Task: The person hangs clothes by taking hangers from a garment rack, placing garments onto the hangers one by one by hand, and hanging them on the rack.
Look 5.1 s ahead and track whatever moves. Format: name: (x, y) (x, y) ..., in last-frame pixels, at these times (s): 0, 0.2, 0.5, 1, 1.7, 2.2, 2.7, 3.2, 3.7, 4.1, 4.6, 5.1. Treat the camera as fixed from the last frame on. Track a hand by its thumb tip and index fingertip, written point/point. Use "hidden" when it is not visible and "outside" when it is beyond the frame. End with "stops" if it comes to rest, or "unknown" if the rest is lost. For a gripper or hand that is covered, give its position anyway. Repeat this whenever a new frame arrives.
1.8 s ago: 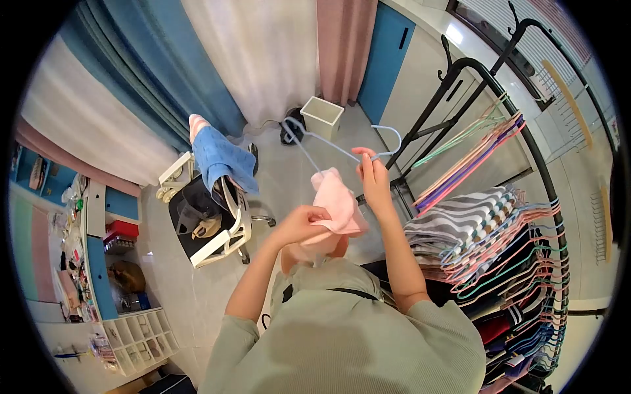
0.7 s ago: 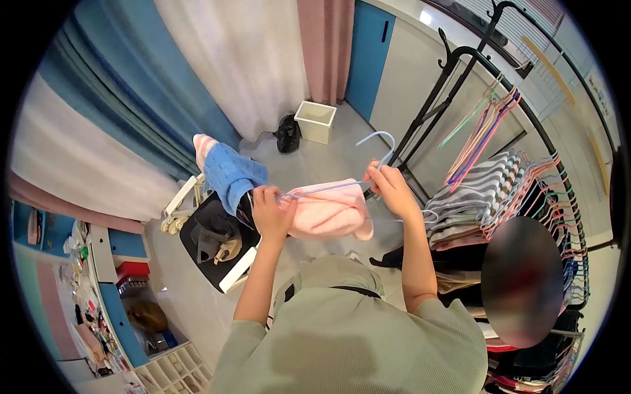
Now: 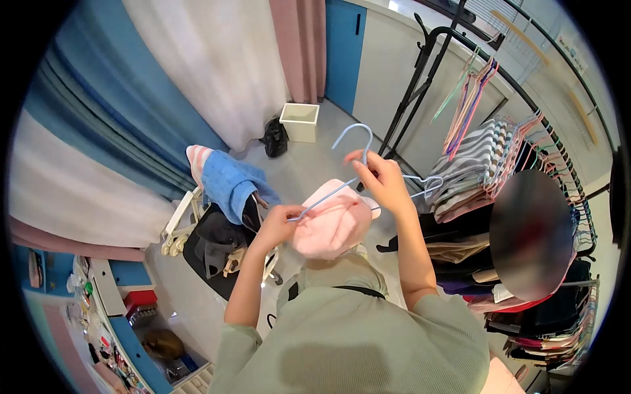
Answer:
pink towel: (330, 222) (330, 223) (332, 230) (363, 222) (341, 214) (337, 216) (353, 209) (360, 192) (373, 201) (370, 202) (368, 211) (376, 208)
light blue hanger: (355, 187) (361, 182) (374, 190) (389, 186) (365, 151) (357, 158) (359, 160) (353, 142) (364, 147) (379, 157) (397, 175) (420, 179)
left hand: (303, 222)/(312, 213) (289, 215)/(305, 201) (293, 207)/(307, 203) (327, 207)/(327, 204) (305, 191)/(307, 195) (296, 194)/(289, 199) (292, 194)/(282, 201) (291, 180)/(293, 188) (297, 182)/(292, 191) (305, 182)/(299, 191) (304, 176)/(303, 159) (322, 187)/(319, 182)
right hand: (356, 167)/(355, 163) (377, 159)/(382, 144) (392, 168)/(400, 149) (397, 164)/(399, 139) (342, 219)/(337, 199) (365, 197)/(358, 192) (435, 177)/(429, 181) (427, 177)/(426, 178) (451, 182)/(449, 181) (457, 185)/(471, 174) (434, 204)/(431, 200) (448, 219)/(444, 213)

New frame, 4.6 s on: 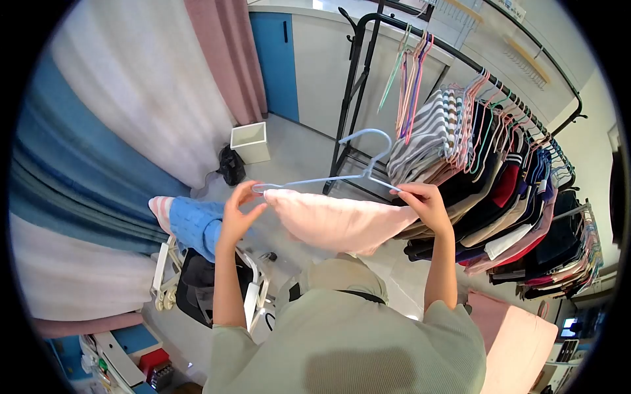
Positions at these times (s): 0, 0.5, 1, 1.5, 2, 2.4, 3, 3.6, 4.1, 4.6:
pink towel: (337, 222) (343, 220) (359, 223) (381, 212) (386, 196) (392, 165) (406, 119) (414, 133) stops
light blue hanger: (355, 179) (378, 180) (380, 187) (411, 189) (421, 174) (426, 142) (445, 99) (453, 101) (449, 105) (449, 105)
left hand: (266, 203)/(260, 187) (287, 206)/(283, 202) (348, 225)/(356, 222) (389, 251)/(399, 240) (405, 245)/(408, 238) (418, 215)/(426, 202) (438, 151)/(444, 126) (457, 155)/(456, 133) (437, 142)/(432, 121) (406, 116)/(388, 90)
right hand: (401, 194)/(396, 191) (419, 204)/(413, 200) (400, 222)/(394, 215) (412, 214)/(407, 205) (422, 187)/(417, 178) (432, 151)/(425, 142) (456, 99)/(451, 91) (453, 116)/(463, 106) (441, 130)/(449, 105) (407, 113)/(424, 97)

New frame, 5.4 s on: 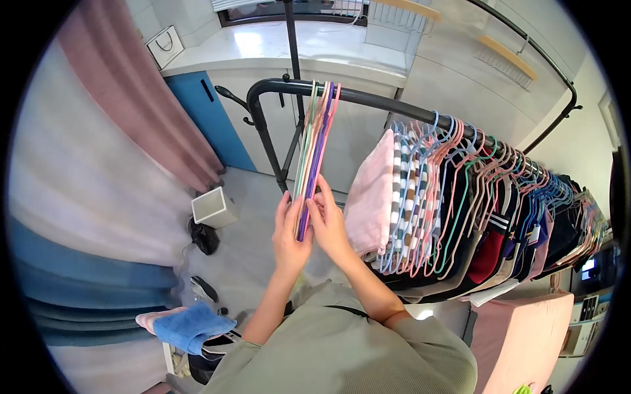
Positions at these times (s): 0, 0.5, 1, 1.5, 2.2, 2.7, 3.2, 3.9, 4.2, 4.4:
pink hanger: (323, 153) (347, 159) (345, 192) (287, 257) (205, 332) (175, 348) (178, 356) (181, 360) (190, 346) (189, 340)
blue towel: (190, 327) (190, 327) (190, 327) (190, 327) (190, 327) (190, 327) (190, 329) (164, 359) (170, 370) (183, 360)
left hand: (308, 224)/(298, 197) (313, 244)/(315, 222) (299, 288)/(304, 276) (234, 335)/(242, 330) (223, 368)/(238, 356) (195, 364)/(187, 357) (188, 350)/(184, 347) (148, 378)/(143, 369) (177, 381)/(162, 368) outside/(191, 375)
right hand: (311, 203)/(321, 174) (326, 207)/(337, 177) (328, 251)/(326, 218) (292, 287)/(279, 260) (192, 337)/(181, 302) (190, 345)/(186, 340) (193, 354)/(195, 354) (194, 355)/(197, 356) (203, 340)/(205, 342) (202, 335)/(204, 337)

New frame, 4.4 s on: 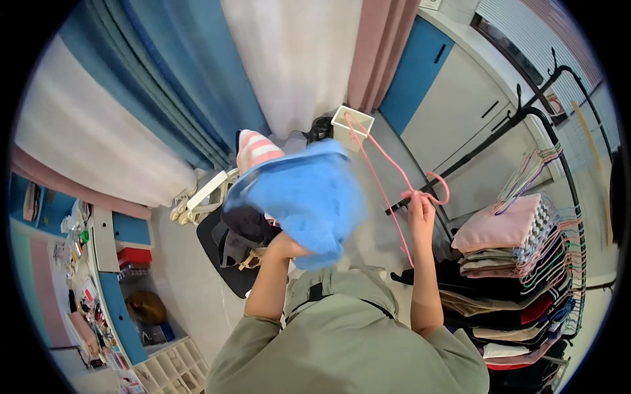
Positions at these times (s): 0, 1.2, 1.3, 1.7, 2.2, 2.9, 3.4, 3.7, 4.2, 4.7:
pink hanger: (396, 187) (398, 220) (399, 218) (425, 209) (453, 216) (480, 249) (489, 253) (493, 255) (470, 257) (476, 254)
blue towel: (301, 202) (360, 232) (366, 237) (400, 238) (403, 243) (432, 281) (434, 282) (438, 274) (439, 270) (433, 276)
left hand: (321, 251)/(327, 222) (374, 193)/(357, 180) (372, 198)/(357, 173) (346, 210)/(350, 205) (389, 245)/(394, 225) (441, 292)/(443, 277) (443, 291)/(445, 281) (449, 287)/(446, 278) (474, 282)/(479, 278) (443, 258)/(440, 250)
right hand: (414, 194)/(402, 198) (420, 218)/(414, 233) (424, 215)/(418, 232) (452, 203)/(443, 219) (488, 208)/(474, 225) (505, 242)/(490, 250) (512, 252)/(498, 262) (516, 255)/(503, 263) (486, 260)/(479, 264) (494, 258)/(484, 264)

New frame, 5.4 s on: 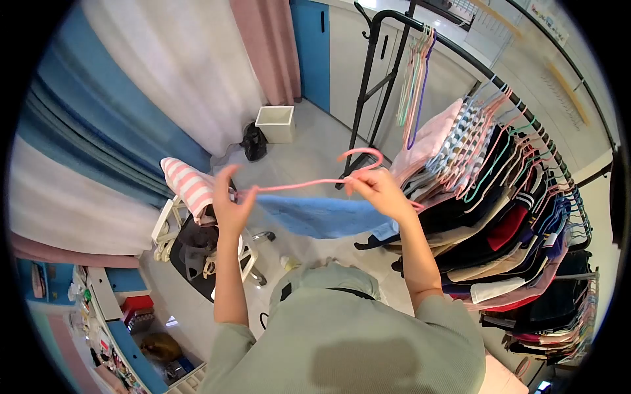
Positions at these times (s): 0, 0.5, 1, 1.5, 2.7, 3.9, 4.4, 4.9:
pink hanger: (330, 184) (333, 186) (288, 195) (288, 181) (305, 186) (315, 155) (299, 112) (298, 110)
blue towel: (320, 216) (326, 228) (313, 233) (319, 230) (323, 232) (315, 209) (298, 172) (290, 187)
left hand: (251, 185)/(237, 167) (271, 219)/(268, 230) (237, 238)/(239, 256) (243, 229)/(247, 245) (250, 229)/(254, 241) (223, 191)/(218, 180) (254, 185)/(250, 184) (240, 186)/(238, 191)
right hand: (348, 181)/(353, 190) (345, 169)/(344, 169) (367, 191)/(364, 193) (351, 207)/(344, 203) (349, 188)/(351, 187) (359, 158)/(357, 160) (351, 124)/(346, 129) (351, 125)/(347, 127)

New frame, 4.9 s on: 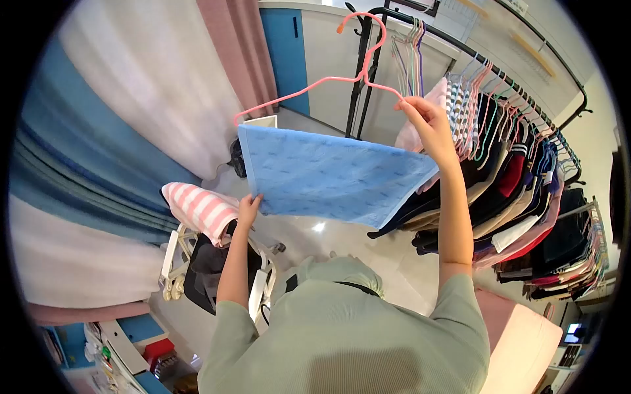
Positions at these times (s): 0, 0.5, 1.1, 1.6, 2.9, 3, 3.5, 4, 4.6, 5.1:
pink hanger: (350, 97) (350, 137) (387, 180) (413, 181) (424, 112) (424, 105) (404, 83) (413, 78) (438, 79) (452, 75)
blue towel: (330, 177) (329, 186) (361, 218) (399, 215) (413, 118) (411, 113) (396, 81) (400, 74) (421, 78) (430, 77)
bunch of colorful empty hangers: (410, 62) (410, 62) (410, 62) (410, 62) (407, 59) (403, 59) (404, 62) (398, 65) stops
left hand: (262, 194)/(259, 200) (271, 188)/(263, 176) (377, 213)/(389, 204) (404, 165)/(411, 152) (398, 103)/(395, 101) (397, 102)/(393, 101) (383, 94)/(376, 94) (388, 113)/(390, 92) (424, 143)/(426, 106) (437, 131)/(441, 104)
right hand: (403, 104)/(396, 107) (394, 163)/(387, 163) (393, 224)/(391, 212) (422, 217)/(416, 211) (416, 126)/(416, 122) (415, 117)/(416, 113) (393, 93)/(395, 90) (403, 81)/(405, 79) (428, 80)/(431, 78) (447, 77)/(448, 74)

